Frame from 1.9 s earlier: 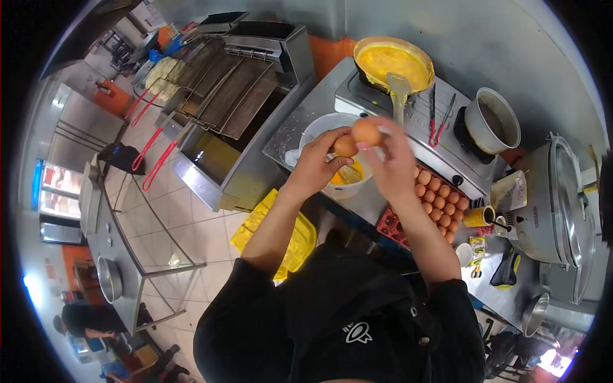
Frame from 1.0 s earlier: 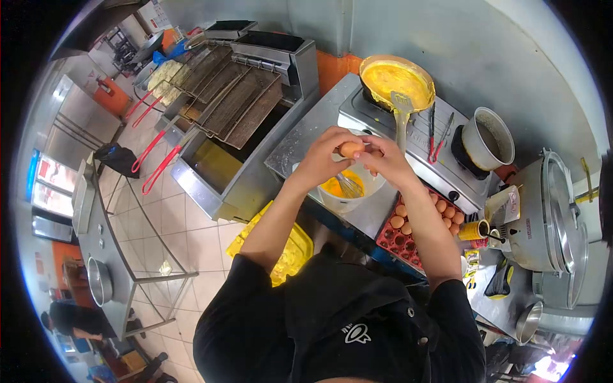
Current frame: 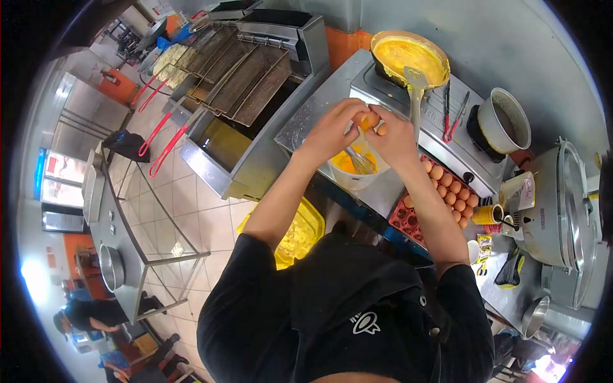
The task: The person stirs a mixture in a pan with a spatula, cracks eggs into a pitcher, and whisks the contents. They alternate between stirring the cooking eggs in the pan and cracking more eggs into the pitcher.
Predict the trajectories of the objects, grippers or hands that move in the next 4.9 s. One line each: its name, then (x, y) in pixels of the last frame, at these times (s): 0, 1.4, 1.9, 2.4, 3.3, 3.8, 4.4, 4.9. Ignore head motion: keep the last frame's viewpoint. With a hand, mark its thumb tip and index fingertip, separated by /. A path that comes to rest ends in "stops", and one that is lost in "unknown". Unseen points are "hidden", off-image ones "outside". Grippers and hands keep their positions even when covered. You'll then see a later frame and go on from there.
brown egg: (382, 129) (462, 293) (423, 125) (381, 112) (362, 121) (366, 121) (369, 121) (370, 117)
brown egg: hidden hidden (385, 139) (356, 134) hidden hidden (349, 125) (348, 121)
left hand: (356, 125)/(367, 106) (463, 236)/(469, 229) (391, 150)/(388, 123) (362, 143)/(357, 118) (362, 129)/(358, 110) (361, 133)/(357, 108) (364, 126)/(361, 114) (367, 125)/(366, 108)
right hand: (371, 126)/(373, 103) (464, 294)/(469, 285) (426, 132)/(433, 105) (379, 114)/(382, 97) (365, 127)/(363, 107) (367, 129)/(364, 106) (376, 125)/(370, 111) (373, 126)/(370, 106)

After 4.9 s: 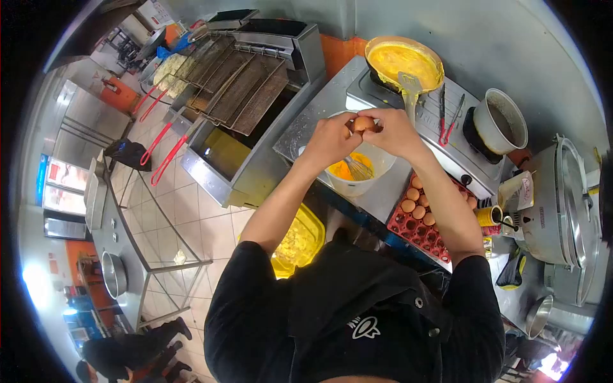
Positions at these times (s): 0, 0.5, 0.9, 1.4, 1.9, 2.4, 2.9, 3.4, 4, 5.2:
brown egg: (363, 124) (359, 125) (361, 122) (364, 122) (469, 251) hidden hidden hidden hidden hidden
brown egg: (341, 128) (340, 124) (338, 120) (348, 101) (391, 195) (391, 231) (318, 142) (349, 137) (338, 119) (339, 107)
brown egg: hidden hidden hidden hidden (462, 232) (462, 232) (455, 229) (414, 113) (362, 119) (353, 106)
left hand: (360, 132)/(359, 115) (352, 129)/(357, 110) (353, 123)/(353, 101) (368, 113)/(358, 101) (404, 177)/(397, 180) (394, 219)/(397, 222) (327, 155)/(320, 128) (351, 147)/(354, 121) (354, 122)/(351, 106) (348, 114)/(346, 96)
right hand: (366, 132)/(363, 113) (372, 133)/(363, 109) (370, 134)/(359, 109) (368, 127)/(365, 103) (478, 262)/(471, 236) (444, 268)/(455, 262) (450, 234)/(463, 227) (409, 130)/(427, 109) (374, 109)/(366, 104) (374, 120)/(356, 95)

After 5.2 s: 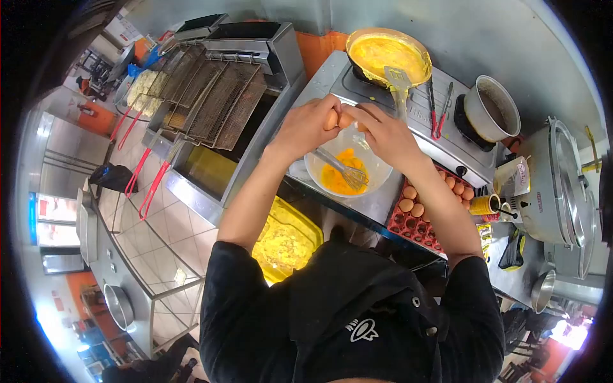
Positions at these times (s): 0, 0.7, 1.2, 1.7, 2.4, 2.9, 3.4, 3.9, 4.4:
brown egg: (329, 119) (393, 219) (390, 222) (355, 178) (338, 154) (347, 147) (357, 141) (342, 133) hidden
brown egg: (346, 118) (486, 257) hidden hidden hidden hidden hidden hidden hidden
brown egg: (440, 220) (440, 220) (440, 220) (440, 220) (375, 131) (373, 133) (372, 135) (364, 129) (345, 130)
left hand: (340, 125)/(336, 106) (405, 223)/(399, 214) (398, 213)/(396, 212) (361, 192)/(354, 162) (341, 165)/(342, 134) (376, 149)/(376, 137) (375, 152)/(368, 132) (361, 136)/(356, 121) (341, 153)/(328, 139)
right hand: (369, 129)/(348, 104) (483, 272)/(485, 247) (463, 277)/(470, 263) (441, 226)/(447, 213) (372, 142)/(381, 118) (364, 148)/(355, 134) (367, 148)/(374, 130) (365, 137)/(367, 117) (348, 133)/(341, 118)

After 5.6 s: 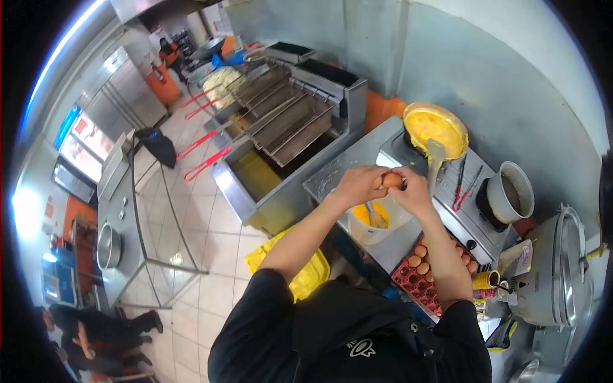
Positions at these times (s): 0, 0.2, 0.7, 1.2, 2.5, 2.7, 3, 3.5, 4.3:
brown egg: (377, 182) (376, 180) (373, 176) (376, 176) (378, 210) (396, 269) (382, 274) (400, 258) (423, 233)
brown egg: (392, 180) (388, 179) (389, 176) (391, 177) (465, 239) (460, 328) hidden hidden hidden
left hand: (384, 189)/(387, 170) (386, 190)/(390, 172) (388, 183)/(392, 166) (389, 181)/(390, 167) (382, 215)/(383, 200) (405, 272)/(402, 267) (393, 274)/(390, 275) (349, 262)/(350, 262) (427, 212)/(432, 218)
right hand: (392, 185)/(394, 172) (391, 185)/(393, 169) (393, 180)/(394, 170) (388, 181)/(394, 168) (456, 253)/(476, 228) (459, 337)/(465, 322) (418, 373)/(422, 377) (423, 201)/(440, 190) (478, 156)/(476, 154)

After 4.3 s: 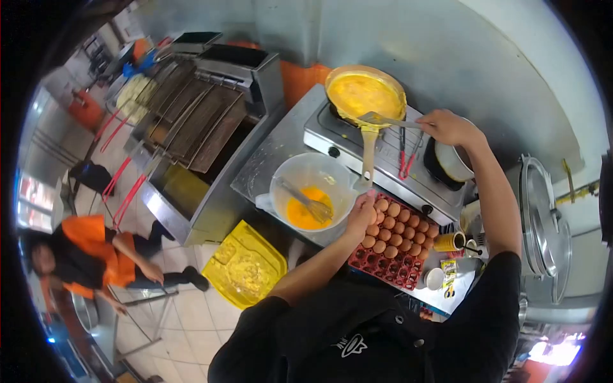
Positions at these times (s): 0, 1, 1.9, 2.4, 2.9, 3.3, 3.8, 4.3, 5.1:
brown egg: (372, 215) (373, 203) (367, 203) (370, 203) (370, 202) (369, 202) (372, 203) stops
gray slotted spatula: (376, 119) (370, 93) hidden hidden (395, 111) (394, 113) (390, 92) (400, 106) (394, 87)
left hand: (372, 192)/(378, 196) (374, 177)/(374, 184) (377, 179)/(374, 185) (380, 179)/(375, 184) (376, 181)/(371, 185) stops
right hand: (424, 125)/(420, 122) (395, 104)/(395, 103) (359, 109)/(355, 103) (376, 118)/(376, 111) (419, 105)/(426, 99) (427, 110)/(427, 108) (421, 94)/(422, 95) (414, 96)/(417, 93) (422, 89)/(426, 96)

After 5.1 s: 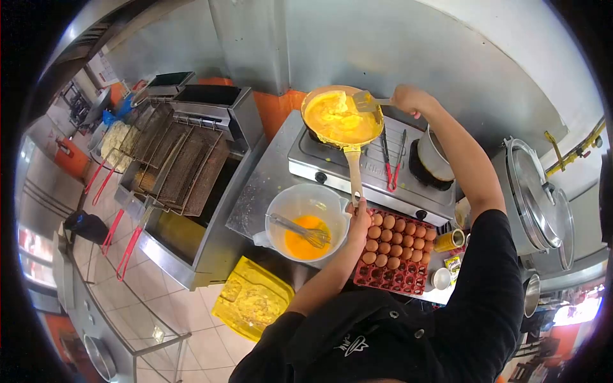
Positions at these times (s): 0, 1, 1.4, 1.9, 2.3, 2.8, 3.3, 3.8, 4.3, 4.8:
brown egg: (368, 219) (364, 218) hidden hidden hidden hidden hidden (350, 218) hidden hidden
gray slotted spatula: (368, 101) (339, 97) (325, 110) (334, 122) (321, 127) (322, 108) (346, 139) (353, 124) (358, 113) (370, 139)
yellow frying pan: (342, 116) (342, 116) (342, 116) (342, 116) (338, 117) (338, 117) (349, 115) (365, 121) (347, 116) (347, 117)
right hand: (396, 100)/(400, 107) (365, 96)/(368, 101) (363, 103)/(359, 102) (376, 109)/(382, 114) (353, 119)/(363, 123) (339, 111)/(347, 117) (375, 144)/(379, 144) (366, 147)/(364, 141) (377, 121)/(378, 121) (400, 128)/(403, 127)

